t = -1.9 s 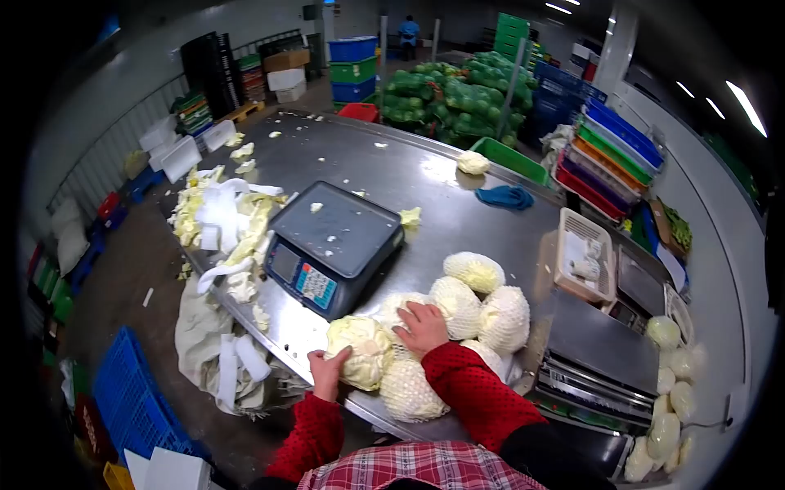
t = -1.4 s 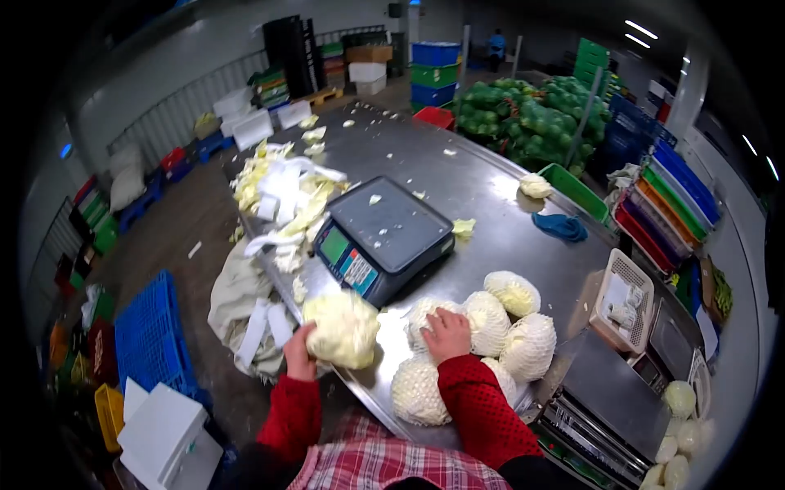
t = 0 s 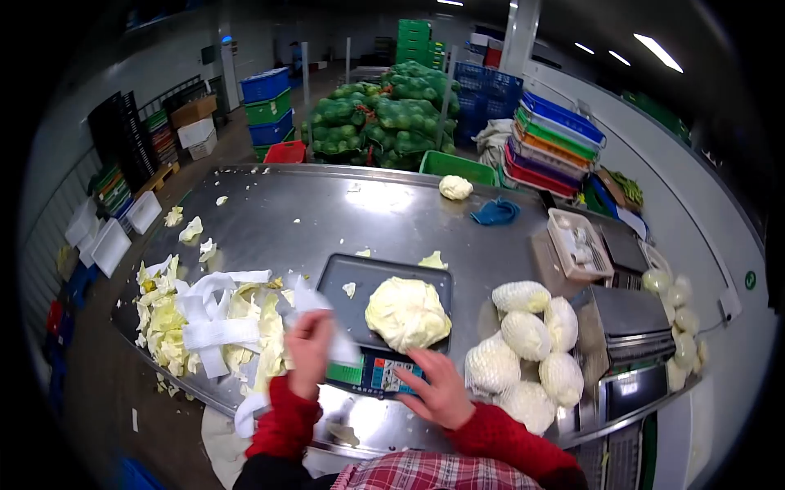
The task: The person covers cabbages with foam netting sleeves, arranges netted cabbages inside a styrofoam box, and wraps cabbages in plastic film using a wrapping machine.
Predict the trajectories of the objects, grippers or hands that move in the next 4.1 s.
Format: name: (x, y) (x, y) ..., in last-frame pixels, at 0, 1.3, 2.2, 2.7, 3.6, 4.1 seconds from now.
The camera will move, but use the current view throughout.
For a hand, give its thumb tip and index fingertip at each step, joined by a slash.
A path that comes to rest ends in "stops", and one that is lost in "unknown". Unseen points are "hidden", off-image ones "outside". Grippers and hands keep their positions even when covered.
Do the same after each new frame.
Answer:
large pale cabbage: (407, 314) (407, 314) (407, 314) (410, 299) (404, 294) (394, 280)
white foam net sleeve: (324, 321) (413, 436) (424, 291) (415, 285) (405, 294) (396, 275)
left hand: (315, 322)/(317, 315) (416, 404)/(427, 399) (402, 265)/(392, 258) (392, 257)/(383, 259) (376, 275)/(378, 283) (353, 289)/(358, 284)
right hand: (414, 393)/(404, 370) (453, 408)/(438, 400) (455, 301)/(456, 303) (451, 291)/(443, 296) (448, 281)/(445, 287) (441, 295)/(431, 297)

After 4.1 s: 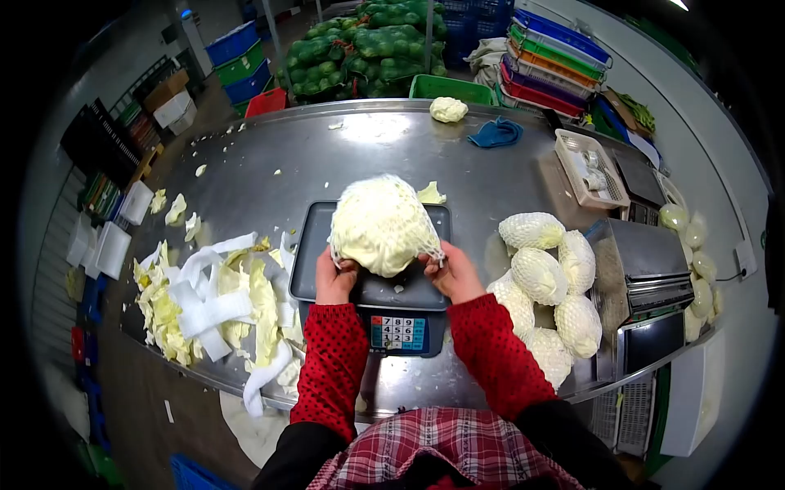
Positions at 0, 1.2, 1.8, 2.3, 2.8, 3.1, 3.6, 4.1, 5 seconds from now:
large pale cabbage: (381, 225) (385, 271) (387, 270) (520, 358) (656, 382) (693, 318) (686, 258) (683, 254) (688, 249)
white foam net sleeve: (381, 220) (384, 257) (388, 269) (525, 360) (659, 383) (693, 318) (685, 258) (683, 254) (688, 249)
left hand: (335, 242)/(340, 236) (363, 276)/(351, 260) (337, 248)/(335, 249) (467, 365)/(461, 342) (620, 384)/(615, 366) (681, 314)/(671, 303) (679, 254)/(668, 253) (673, 257)/(658, 247) (680, 310)/(678, 321)
right hand: (437, 238)/(426, 241) (419, 279)/(420, 270) (409, 279)/(422, 261) (524, 382)/(552, 345) (650, 408)/(662, 369) (665, 394)/(684, 366) (678, 362)/(677, 354) (684, 251)/(680, 236) (710, 301)/(711, 308)

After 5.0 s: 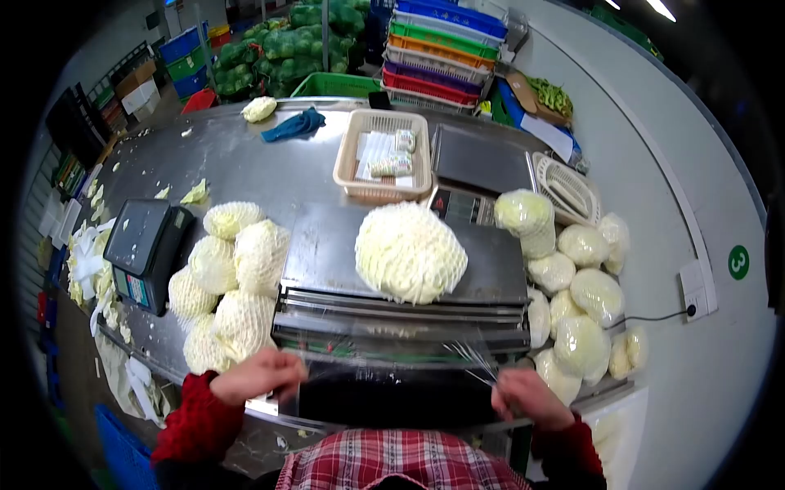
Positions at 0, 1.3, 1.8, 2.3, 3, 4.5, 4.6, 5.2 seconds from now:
large pale cabbage: (410, 252) (380, 400) (364, 448) (328, 462) (581, 284) (563, 290) stops
netted cabbage: (245, 323) (245, 323) (245, 323) (245, 323) (245, 323) (384, 248) (402, 255) (402, 256)
white foam net sleeve: (410, 252) (380, 400) (364, 448) (328, 462) (581, 284) (563, 290) stops
left hand: (303, 359)/(295, 376) (321, 417)/(333, 400) (285, 434)/(291, 453) (354, 453)/(414, 429) (373, 385)/(360, 364) (336, 249)/(341, 250) (369, 265)/(354, 248) (306, 327)/(299, 343)
right hand: (508, 374)/(511, 390) (454, 405)/(438, 400) (444, 431)/(442, 445) (385, 415)/(370, 413) (615, 301)/(598, 291) (414, 246)/(429, 219) (434, 257)/(454, 240) (477, 340)/(482, 354)

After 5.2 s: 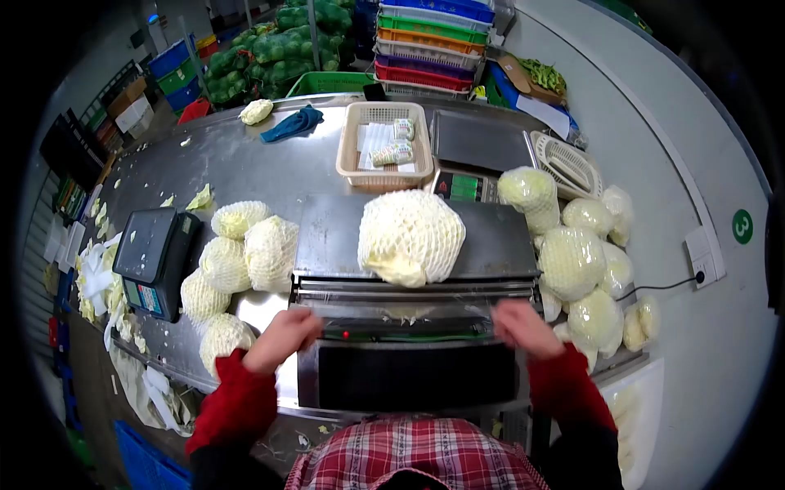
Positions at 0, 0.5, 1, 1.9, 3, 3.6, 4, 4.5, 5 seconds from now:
netted cabbage: (411, 236) (411, 236) (405, 319) (387, 428) (614, 226) stops
netted cabbage: (226, 344) (226, 344) (226, 344) (226, 344) (228, 348) (250, 344) (287, 294) (394, 229) (390, 232)
left hand: (321, 312)/(315, 328) (364, 209)/(371, 196) (356, 344)/(372, 288) (359, 418)/(363, 426) (232, 342)/(206, 344) (226, 358)/(228, 356) (239, 322)/(240, 294) (365, 211)/(366, 213) (365, 246)/(356, 218)
right hand: (491, 313)/(496, 327) (471, 218)/(467, 205) (456, 343)/(447, 288) (416, 418)/(410, 425) (644, 226)/(629, 226) (472, 298)/(468, 278) (293, 321)/(291, 277) (436, 239)/(433, 228) (471, 207)/(458, 205)

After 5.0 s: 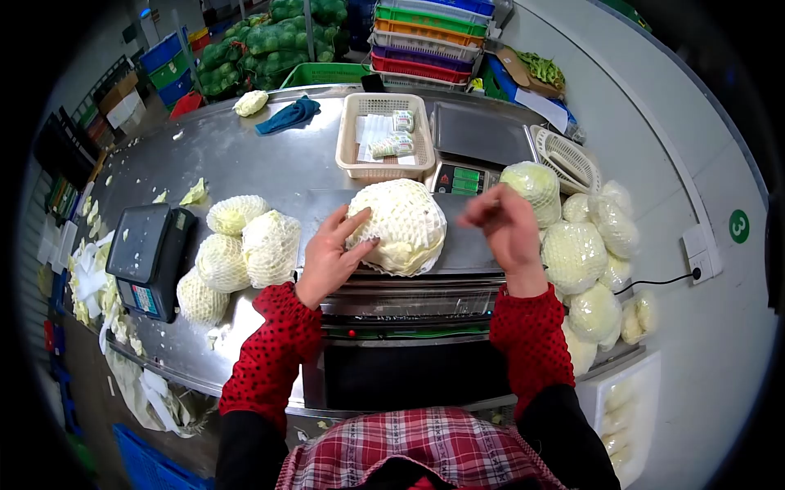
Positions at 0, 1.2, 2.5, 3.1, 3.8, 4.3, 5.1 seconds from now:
netted cabbage: (396, 227) (402, 232) (397, 229) (400, 231) (408, 233) (408, 233) (400, 377)
left hand: (374, 243)/(364, 213) (357, 182)/(356, 197) (380, 270)/(369, 269) (395, 258)/(364, 209) (340, 306)/(328, 319) (362, 216)/(366, 199) (347, 400)/(368, 398)
right hand: (488, 204)/(474, 202) (453, 216)/(445, 209) (455, 247)/(453, 239) (419, 242)/(446, 203) (486, 305)/(494, 312) (456, 212)/(451, 206) (485, 366)/(462, 371)

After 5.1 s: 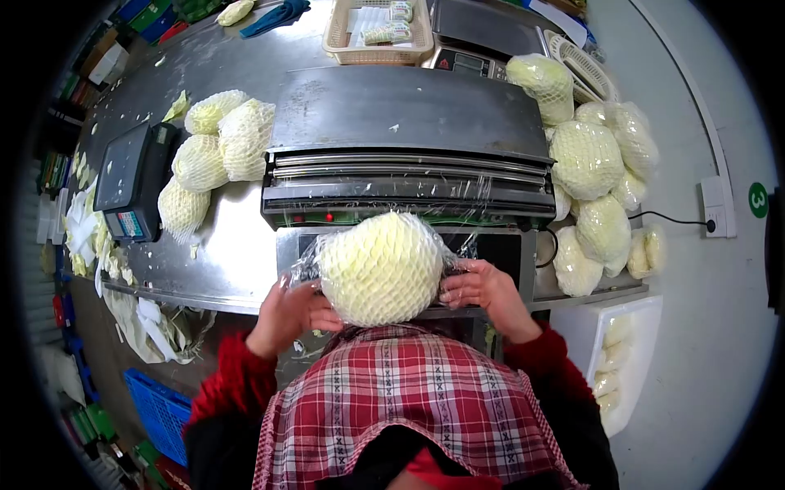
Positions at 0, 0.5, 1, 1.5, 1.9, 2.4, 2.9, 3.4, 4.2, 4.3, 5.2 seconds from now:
netted cabbage: (381, 268) (373, 334) (381, 363) (618, 97) (591, 78) stops
netted cabbage: (247, 140) (247, 140) (247, 140) (247, 140) (247, 140) (245, 139) (213, 117) (408, 99) (406, 95) (406, 95) (388, 270)
left hand: (315, 293)/(343, 292) (318, 335)/(320, 348) (385, 329)/(458, 359) (413, 213)/(406, 180) (193, 188)/(193, 205) (241, 145)/(236, 146) (153, 124)/(180, 107) (353, 78)/(339, 78) outside/(332, 3) (354, 71)/(353, 77) (288, 288)/(329, 287)
right hand: (480, 259)/(454, 265) (444, 317)/(436, 328) (404, 332)/(384, 309) (632, 136)/(655, 126) (605, 59)/(627, 64) (373, 124)/(373, 99) (430, 124)/(434, 72) (484, 95)/(482, 101) (520, 31)/(504, 33) (471, 79)/(462, 80) (467, 280)/(458, 269)

